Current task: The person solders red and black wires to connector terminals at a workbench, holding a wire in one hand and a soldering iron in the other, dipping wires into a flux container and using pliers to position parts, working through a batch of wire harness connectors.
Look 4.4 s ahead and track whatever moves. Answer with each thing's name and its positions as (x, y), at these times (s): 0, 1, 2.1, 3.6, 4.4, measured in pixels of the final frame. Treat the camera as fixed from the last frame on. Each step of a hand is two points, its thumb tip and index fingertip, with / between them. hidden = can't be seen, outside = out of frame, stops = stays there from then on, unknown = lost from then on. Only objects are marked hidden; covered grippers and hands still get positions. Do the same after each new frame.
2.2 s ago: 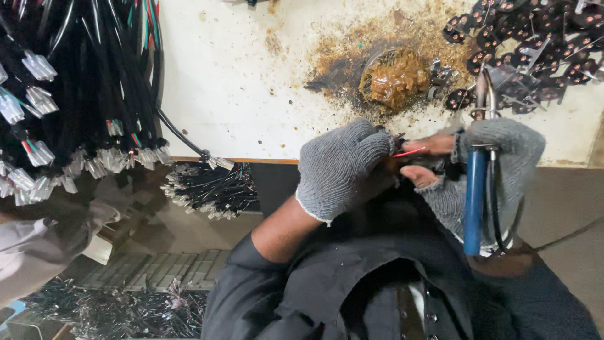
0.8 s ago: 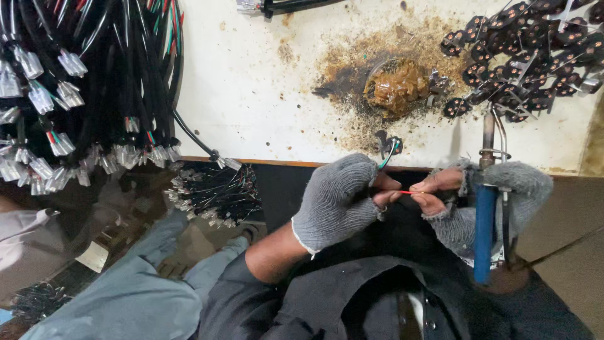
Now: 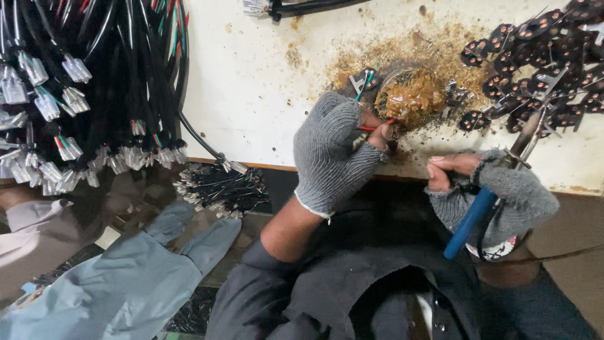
blue-handled soldering iron: (496, 184) (486, 197) (456, 180) (445, 226) (445, 227)
black cable with red and green wires: (361, 123) (377, 206) (392, 163) stops
round black terminal disc: (367, 80) (407, 181) (401, 160) stops
left hand: (383, 128)/(371, 130) (391, 229)/(381, 215) (387, 184)/(384, 167) (397, 184)/(386, 167) (396, 177)/(388, 164)
right hand: (432, 170)/(438, 166) (407, 200)/(428, 167) (410, 166)/(422, 166) (423, 217)/(419, 210) (424, 224)/(424, 204)

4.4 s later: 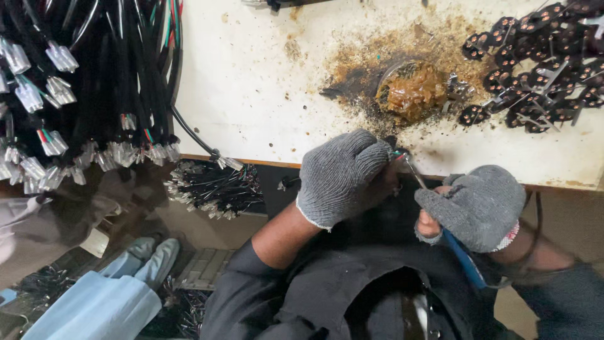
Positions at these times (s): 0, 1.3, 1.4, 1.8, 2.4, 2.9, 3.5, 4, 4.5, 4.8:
blue-handled soldering iron: (442, 223) (462, 164) (457, 173) (458, 190) (502, 178) (521, 178) (468, 171) (465, 182) (462, 178) (509, 193)
black cable with red and green wires: (390, 158) (395, 158) (394, 157) (393, 156) (390, 152) (377, 171) hidden hidden hidden hidden
black cable with red and green wires: (173, 109) (173, 109) (173, 109) (173, 109) (173, 109) (173, 109) (173, 109) (177, 108) (204, 125) (301, 170)
round black terminal disc: (398, 153) (404, 155) (402, 153) (403, 152) (405, 153) (430, 144) hidden hidden hidden hidden
round black terminal disc: hidden (428, 140) (430, 143) (433, 152) (428, 141) (425, 142) (422, 144) (414, 149) stops
left hand: (395, 172)/(386, 160) (398, 161)/(382, 163) (397, 165)/(381, 166) (397, 163)/(384, 161) (388, 168)/(381, 162) (343, 189)/(349, 175) (387, 206)/(389, 201) (208, 125)/(174, 111) (223, 146)/(203, 122) (291, 205)/(292, 184)
right hand: (420, 220)/(420, 201) (431, 157)/(447, 146) (429, 153)/(432, 150) (431, 180)/(424, 183) (477, 147)/(435, 144) (452, 171)/(469, 146) (449, 153)/(451, 147) (437, 162)/(431, 149) (421, 164)/(425, 156) (444, 180)/(456, 169)

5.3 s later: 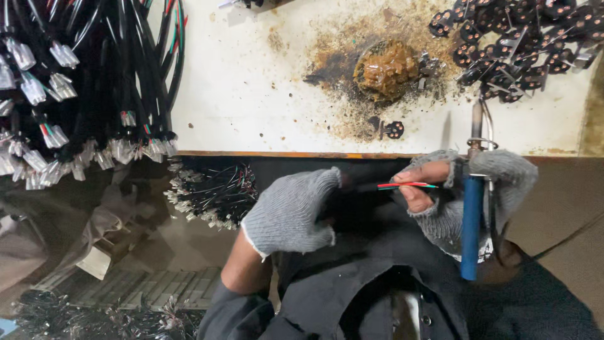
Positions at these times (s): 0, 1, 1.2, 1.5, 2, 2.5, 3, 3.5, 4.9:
blue-handled soldering iron: (475, 184) (476, 169) (481, 169) (474, 165) (505, 167) (475, 147) (444, 154) (474, 177) (447, 204)
black cable with red and green wires: (368, 188) (375, 175) (378, 176) (379, 177) (356, 160) (342, 111) (344, 111) (374, 150) (384, 145)
left hand: (330, 230)/(346, 183) (382, 178)/(378, 174) (383, 181)/(383, 173) (379, 186)/(384, 171) (373, 149)/(361, 152) (370, 110)/(353, 111) (364, 106)/(353, 109) (383, 164)/(375, 146) (388, 162)/(375, 142)
right hand: (417, 192)/(414, 182) (414, 192)/(403, 163) (411, 180)/(415, 167) (408, 173)/(424, 164) (482, 175)/(441, 156) (413, 126)/(419, 124) (409, 162)/(411, 145) (425, 195)/(430, 162) (421, 198)/(424, 186)

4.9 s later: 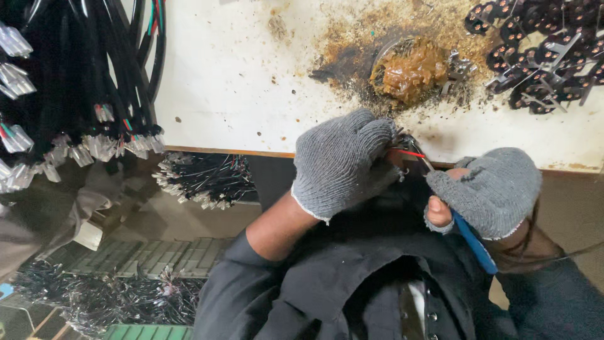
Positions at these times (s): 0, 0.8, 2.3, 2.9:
blue-handled soldering iron: (453, 208) (453, 206) (491, 188) (469, 154)
right hand: (427, 199)/(431, 187) (426, 203)/(426, 189) (450, 194)/(454, 156) (418, 143)/(449, 138)

